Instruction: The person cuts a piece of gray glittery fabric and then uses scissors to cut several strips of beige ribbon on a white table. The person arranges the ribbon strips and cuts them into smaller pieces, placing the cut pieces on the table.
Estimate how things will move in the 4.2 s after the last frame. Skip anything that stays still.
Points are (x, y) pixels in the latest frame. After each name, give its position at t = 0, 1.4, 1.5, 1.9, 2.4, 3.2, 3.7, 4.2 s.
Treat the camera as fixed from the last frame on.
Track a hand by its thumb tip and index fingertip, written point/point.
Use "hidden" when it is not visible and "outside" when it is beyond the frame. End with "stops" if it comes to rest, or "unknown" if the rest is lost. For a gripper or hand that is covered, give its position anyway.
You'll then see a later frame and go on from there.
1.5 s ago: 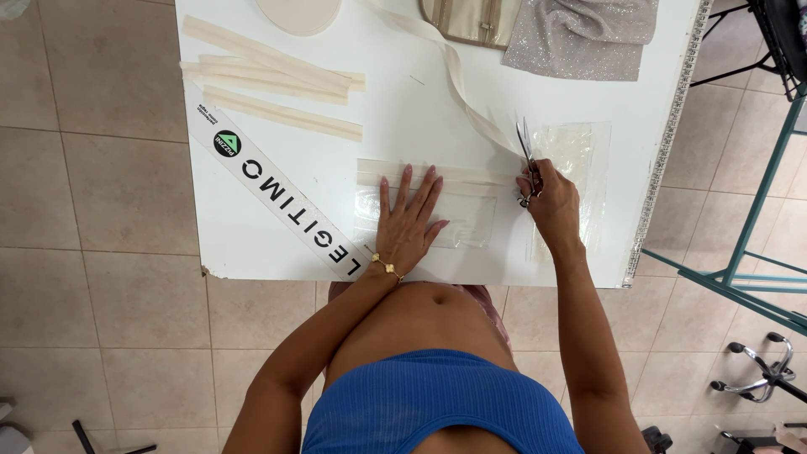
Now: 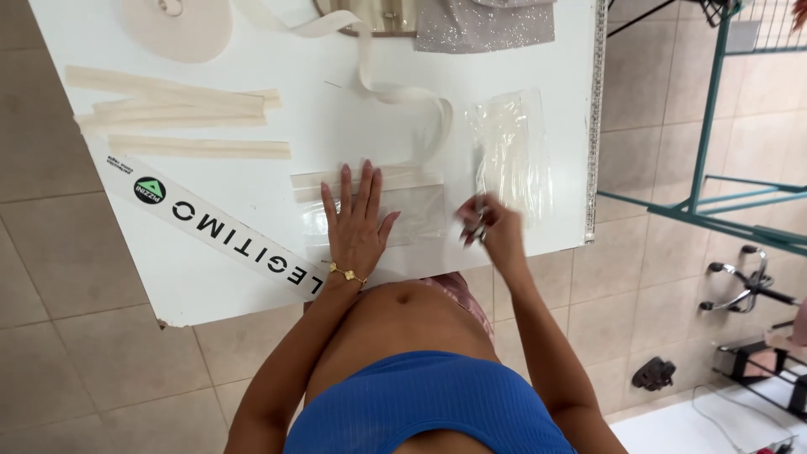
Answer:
metal scissors: (479, 208) (453, 140) (454, 138) (458, 141) (465, 142) (475, 204) (467, 197) (494, 189)
roll of beige ribbon: (177, 19) (186, 6) (186, 5) (186, 6) (186, 7) outside outside (187, 1)
beige ribbon strip: (359, 180) (374, 180) (374, 178) (364, 181) (352, 183) (348, 180) (336, 180) (341, 150)
right hand: (455, 213)/(463, 209) (444, 167)/(454, 153) (446, 166)/(455, 153) (449, 167)/(456, 155) (452, 172)/(459, 156) (445, 230)/(453, 218) (438, 218)/(455, 216) (455, 203)/(474, 208)

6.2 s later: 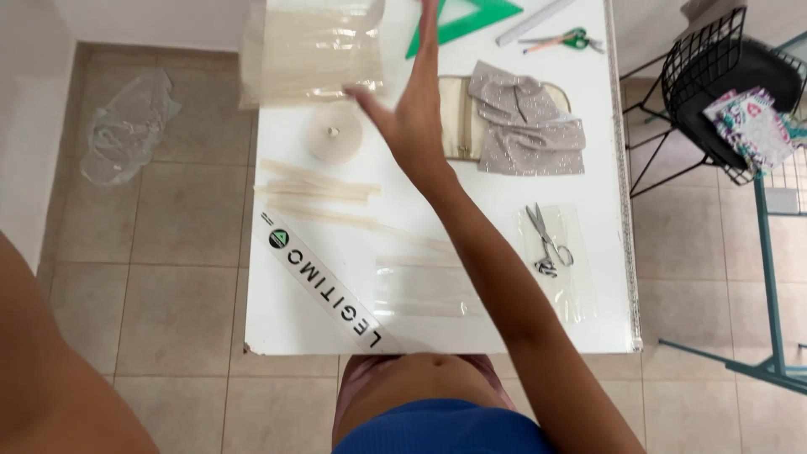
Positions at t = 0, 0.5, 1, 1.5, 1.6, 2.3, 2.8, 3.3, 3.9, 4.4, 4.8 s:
roll of beige ribbon: hidden (305, 139) (328, 145) (340, 123) (347, 118) (342, 135) stops
right hand: (344, 81)/outside outside outside (551, 131)/(520, 84) (531, 174)/(507, 185) (457, 255)/(459, 250) (471, 257)/(475, 253) (502, 241)/(503, 239) (505, 249)/(507, 245) (513, 253)/(513, 248) (509, 254)/(512, 249)

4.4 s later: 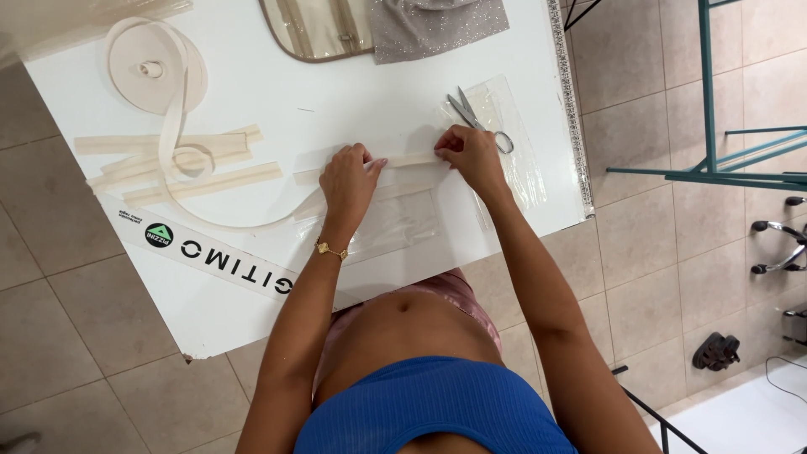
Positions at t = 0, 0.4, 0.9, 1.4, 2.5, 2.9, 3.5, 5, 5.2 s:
metal scissors: (473, 120) (473, 120) (473, 120) (473, 120) (473, 120) (473, 120) (478, 128) (313, 219) (309, 217)
left hand: (381, 159)/(369, 166) (380, 159)/(369, 166) (381, 160)/(369, 166) (382, 159)/(368, 166) (294, 178)/(290, 171) (292, 176)/(288, 176) stops
right hand: (439, 156)/(438, 150) (436, 157)/(437, 151) (444, 163)/(433, 162) (386, 195)/(391, 163) (391, 183)/(388, 154) (390, 183)/(387, 154) (495, 150)/(491, 144) (309, 241)/(314, 238) (304, 240)/(312, 237)

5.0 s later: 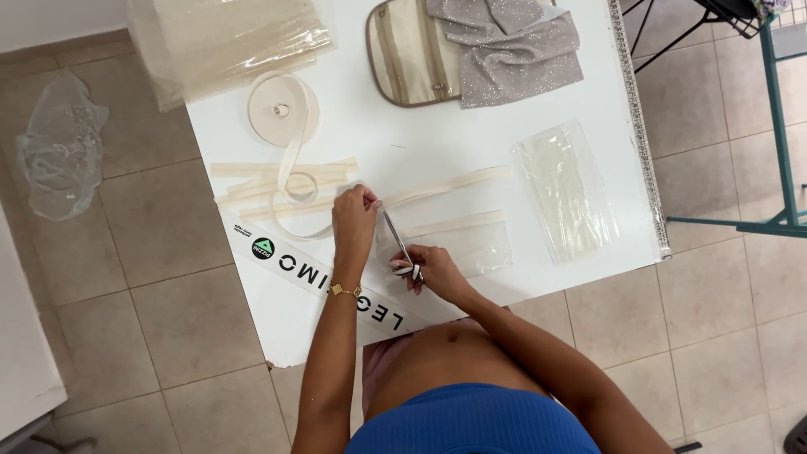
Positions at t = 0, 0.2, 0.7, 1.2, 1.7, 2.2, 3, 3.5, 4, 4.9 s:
metal scissors: (400, 245) (396, 242) (397, 243) (407, 246) (409, 247) (406, 244) (457, 246) (539, 137) outside (439, 211)
gray glittery fabric: (514, 50) (514, 50) (514, 50) (514, 50) (514, 50) (514, 50) (514, 50) (514, 50) outside outside
left hand: (379, 202)/(377, 205) (380, 203)/(376, 205) (379, 203)/(376, 205) (379, 208)/(382, 209) (386, 214)/(389, 219) (388, 216)/(389, 222) (317, 229)/(324, 231) (363, 232)/(373, 223) (367, 249)/(379, 240) (393, 228)/(401, 225)
right hand: (393, 264)/(395, 263) (388, 263)/(393, 262) (389, 261)/(394, 262) (396, 267)/(404, 263) (397, 271)/(402, 263) (393, 269)/(402, 266) (436, 275)/(440, 253) (530, 146)/(540, 121) outside (422, 233)/(439, 226)

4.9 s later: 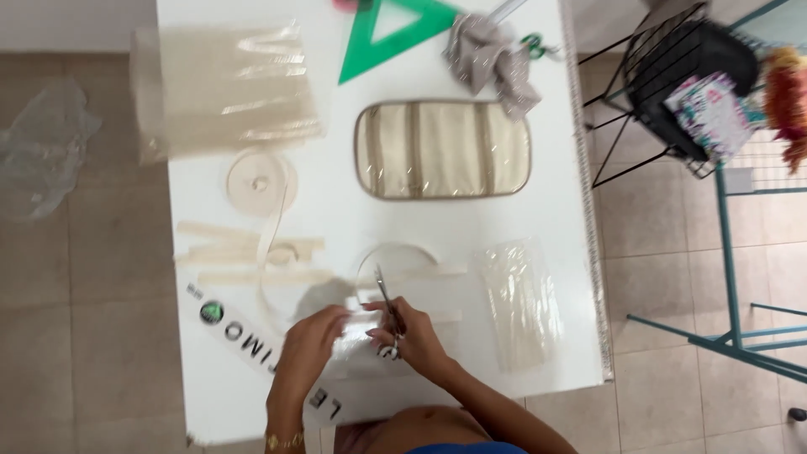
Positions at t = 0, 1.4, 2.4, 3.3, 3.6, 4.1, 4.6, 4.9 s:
metal scissors: (388, 315) (478, 298) (465, 327) (459, 337) (338, 372) (322, 352) stops
left hand: (342, 322)/(352, 318) (325, 318)/(321, 315) (328, 314)/(317, 314) (324, 312)/(320, 307) (324, 315)/(322, 309) (316, 324)/(318, 323) stops
right hand: (372, 329)/(389, 325) (454, 307)/(471, 308) (457, 346)/(461, 330) (441, 341)/(450, 331) (309, 397)/(323, 393) (302, 364)/(308, 373) (306, 365)/(315, 376) (304, 369)/(317, 379)

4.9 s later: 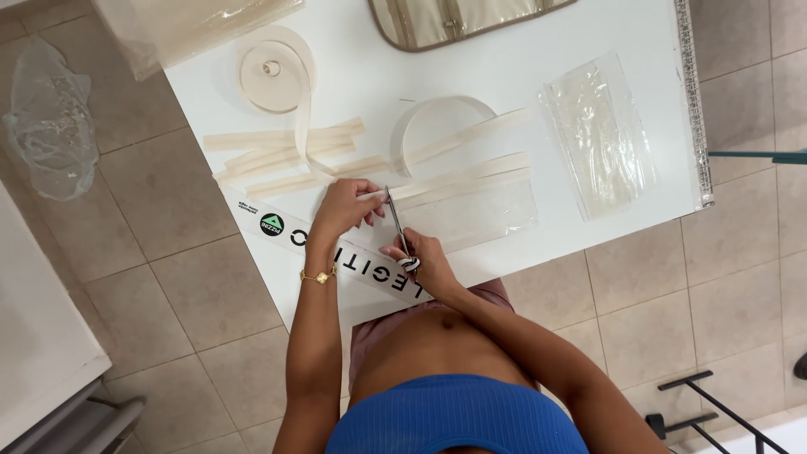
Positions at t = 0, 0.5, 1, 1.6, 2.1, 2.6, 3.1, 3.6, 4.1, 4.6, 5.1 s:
metal scissors: (398, 230) (399, 226) (528, 210) (508, 205) (517, 199) (514, 188) (474, 242) (548, 202) (561, 188) stops
left hand: (382, 202)/(385, 203) (384, 205)/(387, 206) (382, 223)/(379, 224) (414, 240)/(407, 244) (413, 235)/(408, 240) (409, 228)/(404, 232) (414, 267)/(408, 265) (396, 244)/(385, 250) (390, 228)/(378, 244) (389, 228)/(379, 232) (392, 225)/(379, 231)
right hand: (382, 250)/(397, 257) (384, 247)/(397, 253) (513, 217)/(518, 206) (501, 219)/(502, 207) (505, 211)/(508, 198) (506, 205)/(508, 194) (445, 261)/(462, 251) (510, 212)/(532, 212) (526, 192)/(548, 195) stops

